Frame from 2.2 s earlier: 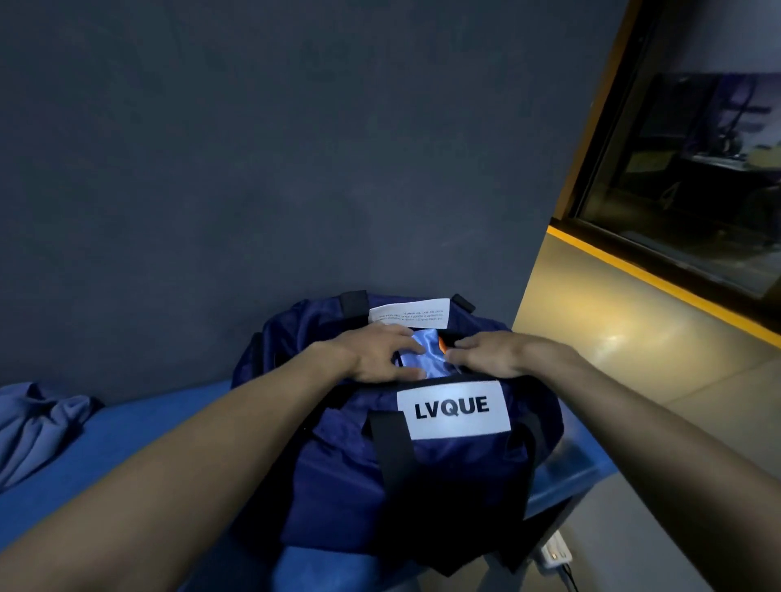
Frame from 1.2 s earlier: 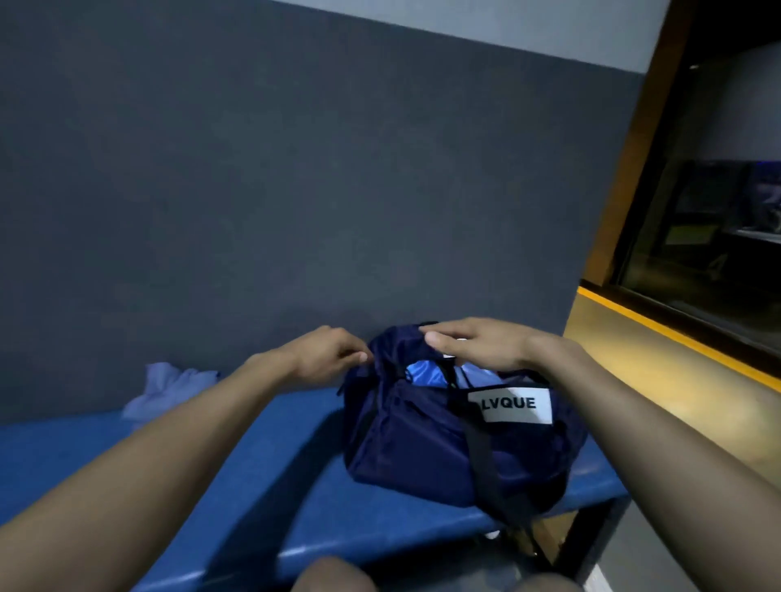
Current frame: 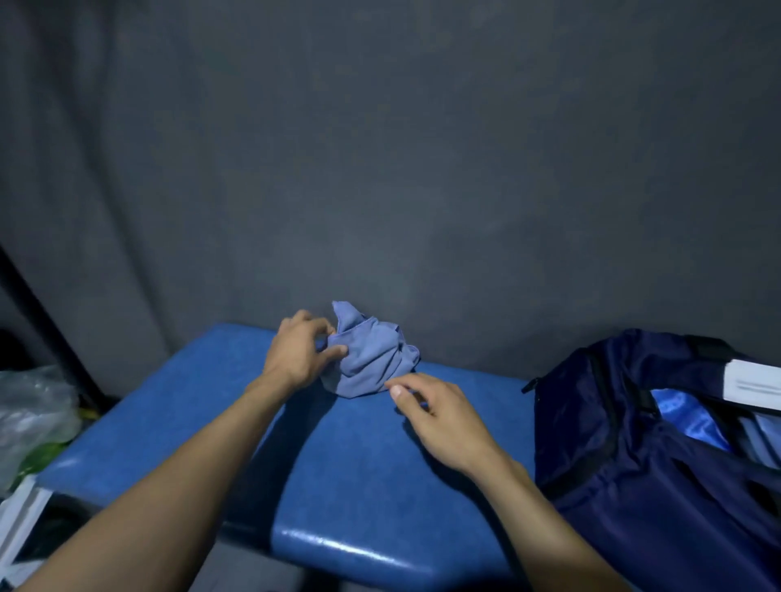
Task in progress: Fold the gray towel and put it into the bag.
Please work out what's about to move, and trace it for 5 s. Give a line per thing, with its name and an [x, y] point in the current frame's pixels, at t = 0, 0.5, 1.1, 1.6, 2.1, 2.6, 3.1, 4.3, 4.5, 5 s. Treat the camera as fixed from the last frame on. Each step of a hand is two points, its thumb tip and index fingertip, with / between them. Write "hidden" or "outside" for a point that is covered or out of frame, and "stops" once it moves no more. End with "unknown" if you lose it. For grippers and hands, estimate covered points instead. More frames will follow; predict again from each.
gray-blue yoga towel: [370, 354] [333, 506] [397, 449] [349, 436] [359, 464] [414, 472] [358, 588] [237, 560] outside outside
left hand: [343, 347]/[327, 349] [369, 383]/[381, 384] [298, 390]/[285, 399] [269, 330]/[308, 327] [343, 361]/[345, 380] [365, 399]/[379, 401] [288, 481]/[282, 515] unknown
right hand: [397, 386]/[391, 397] [380, 392]/[367, 357] [493, 310]/[468, 334] [377, 388]/[395, 424] [433, 373]/[436, 376] [426, 399]/[426, 380] outside outside unknown

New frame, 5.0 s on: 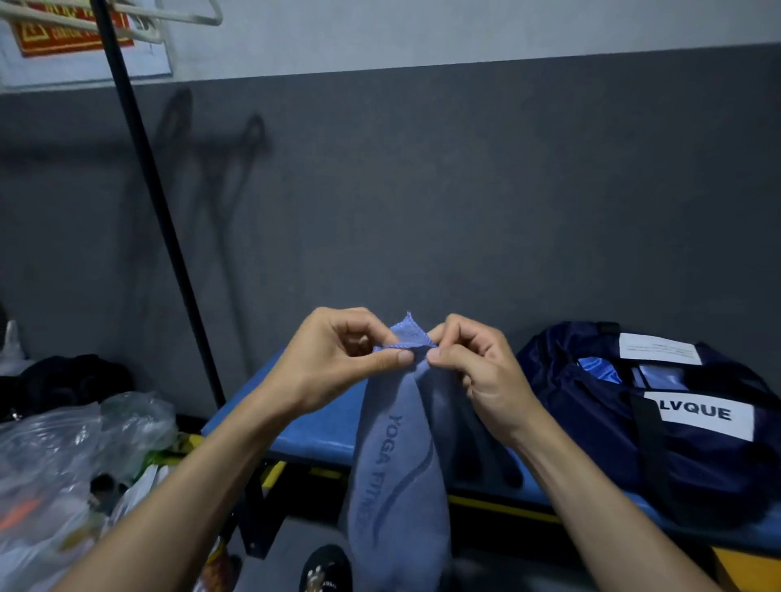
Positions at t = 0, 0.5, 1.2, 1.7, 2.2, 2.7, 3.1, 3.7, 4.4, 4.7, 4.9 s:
gray-blue yoga towel: [403, 458] [417, 442] [466, 386] [432, 359] [413, 353] [415, 331] [407, 373] [408, 408] [405, 402] [397, 364] [392, 340]
left hand: [407, 360]/[399, 359] [435, 339]/[422, 354] [409, 416]/[399, 420] [367, 305]/[351, 305] [335, 295]/[331, 309] [349, 279]/[343, 282] [339, 395]/[332, 392] [347, 378]/[346, 383] [375, 367]/[366, 363] [386, 339]/[381, 335] [368, 316]/[361, 322]
right hand: [429, 357]/[449, 366] [436, 338]/[452, 354] [495, 295]/[510, 301] [533, 311]/[536, 294] [523, 299]/[512, 303] [505, 274]/[499, 286] [493, 395]/[491, 402] [472, 375]/[475, 385] [421, 378]/[422, 357] [397, 321]/[401, 327] [417, 285]/[419, 298]

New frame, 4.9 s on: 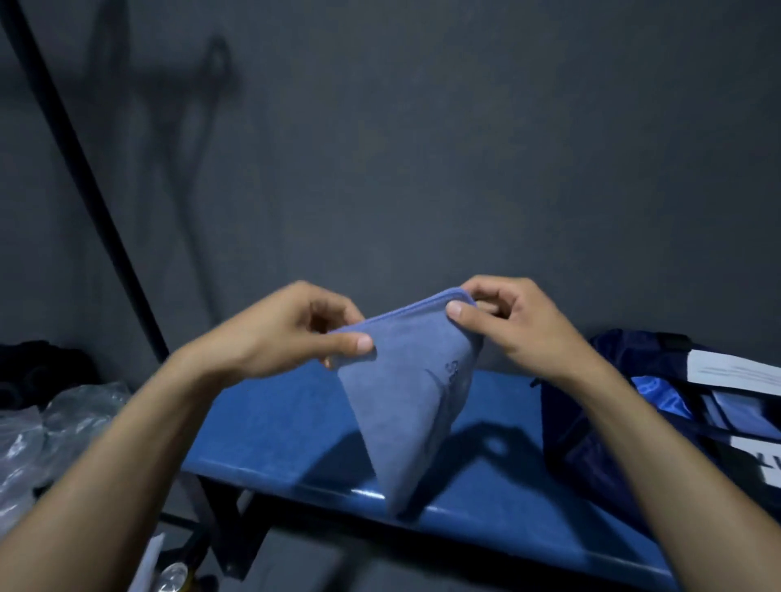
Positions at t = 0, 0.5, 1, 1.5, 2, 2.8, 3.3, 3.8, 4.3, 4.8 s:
gray-blue yoga towel: [409, 385] [406, 330] [411, 427] [415, 423] [416, 436] [422, 442] [423, 443] [424, 447] [430, 455] [427, 463]
left hand: [374, 350]/[362, 355] [371, 261]/[368, 253] [372, 485]/[368, 479] [382, 438]/[376, 434] [382, 451]/[375, 462] [384, 434]/[378, 445] [384, 433]/[377, 446] [382, 436]/[378, 451] [396, 439]/[386, 442] [400, 454]/[399, 452]
right hand: [448, 301]/[448, 317] [453, 268]/[451, 273] [446, 493]/[446, 490] [449, 465]/[439, 448] [452, 467]/[446, 454] [457, 418]/[465, 431] [440, 425]/[458, 443] [438, 467]/[470, 473] [451, 464]/[457, 462] [459, 482]/[442, 471]

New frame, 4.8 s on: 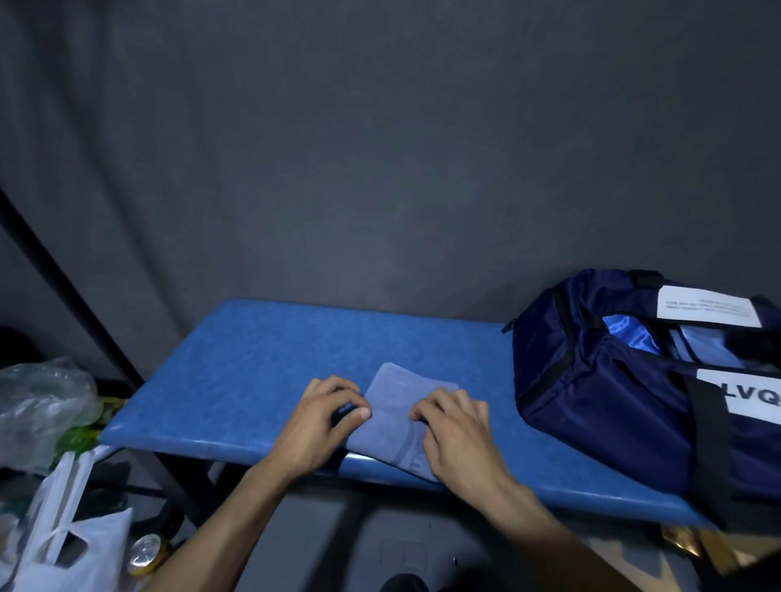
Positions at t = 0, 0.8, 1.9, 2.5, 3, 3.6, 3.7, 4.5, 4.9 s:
navy LVQUE duffel bag: [653, 385] [653, 385] [653, 385] [625, 408] [605, 427] [604, 427] [603, 425] [613, 428] [623, 419]
gray-blue yoga towel: [398, 419] [409, 400] [577, 488] outside outside outside outside [766, 388] hidden
left hand: [369, 413]/[368, 411] [380, 374]/[359, 399] [582, 403]/[555, 397] [729, 334]/[740, 340] [718, 405]/[737, 369] [730, 375]/[739, 370] [730, 376]/[737, 370] [730, 381]/[737, 372] [711, 350]/[713, 349]
right hand: [431, 435]/[414, 426] [441, 372]/[458, 390] [578, 430]/[555, 445] outside outside outside/[772, 358] outside/[775, 355] [765, 402]/[758, 368] [748, 362]/[777, 381]

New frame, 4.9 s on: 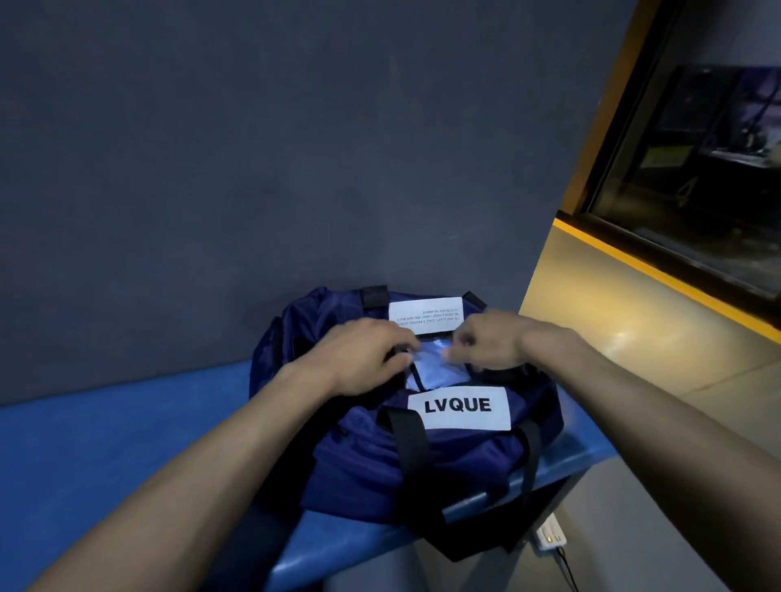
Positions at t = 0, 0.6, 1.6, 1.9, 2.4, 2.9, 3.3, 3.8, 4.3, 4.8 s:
navy LVQUE duffel bag: [405, 413] [403, 414] [395, 404] [391, 410] [153, 478] [97, 511] [140, 511] [170, 488] [190, 472] [215, 474]
left hand: [409, 354]/[417, 348] [342, 356]/[330, 345] [281, 333]/[290, 314] [246, 329]/[255, 313] outside outside [27, 522]/[18, 454] [27, 478]/[25, 425] outside [196, 463]/[195, 427]
right hand: [443, 355]/[468, 365] [454, 359]/[451, 363] [439, 317]/[429, 310] [321, 342]/[317, 329] [115, 371]/[93, 366] [69, 407]/[59, 362] [68, 407]/[79, 385] [74, 424]/[87, 408] [220, 407]/[237, 396] [362, 387]/[366, 386]

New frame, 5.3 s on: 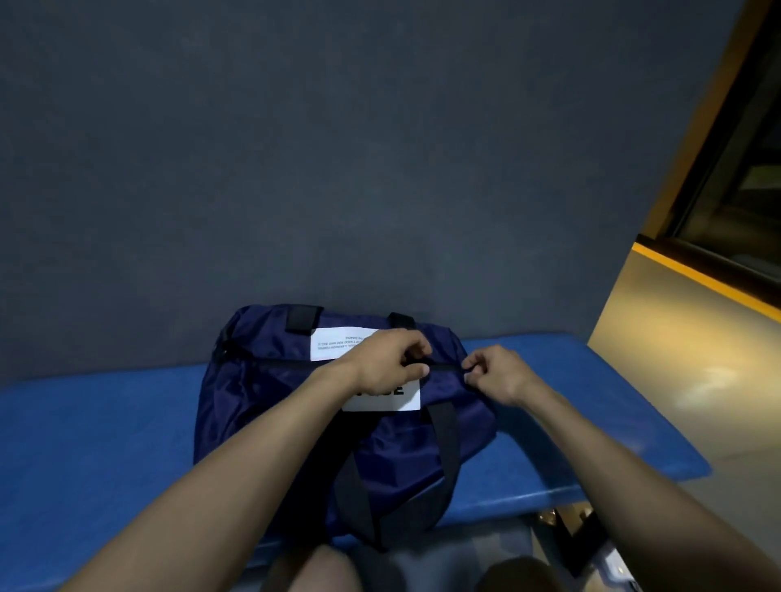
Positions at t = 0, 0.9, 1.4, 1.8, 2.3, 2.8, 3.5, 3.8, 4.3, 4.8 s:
left hand: [426, 368]/[427, 353] [466, 336]/[455, 345] [435, 328]/[426, 338] [403, 323]/[390, 335] [279, 314]/[269, 328] [228, 321]/[214, 331] [216, 330]/[212, 345] [209, 334]/[207, 341] [257, 373]/[230, 337] [252, 389]/[241, 348]
right hand: [470, 378]/[465, 369] [475, 344]/[465, 336] [476, 340]/[476, 339] [411, 334]/[408, 327] [401, 325]/[404, 324] [379, 320]/[380, 331] [238, 382]/[266, 375] [227, 435]/[250, 415] [256, 423]/[268, 414] [267, 421]/[265, 407]

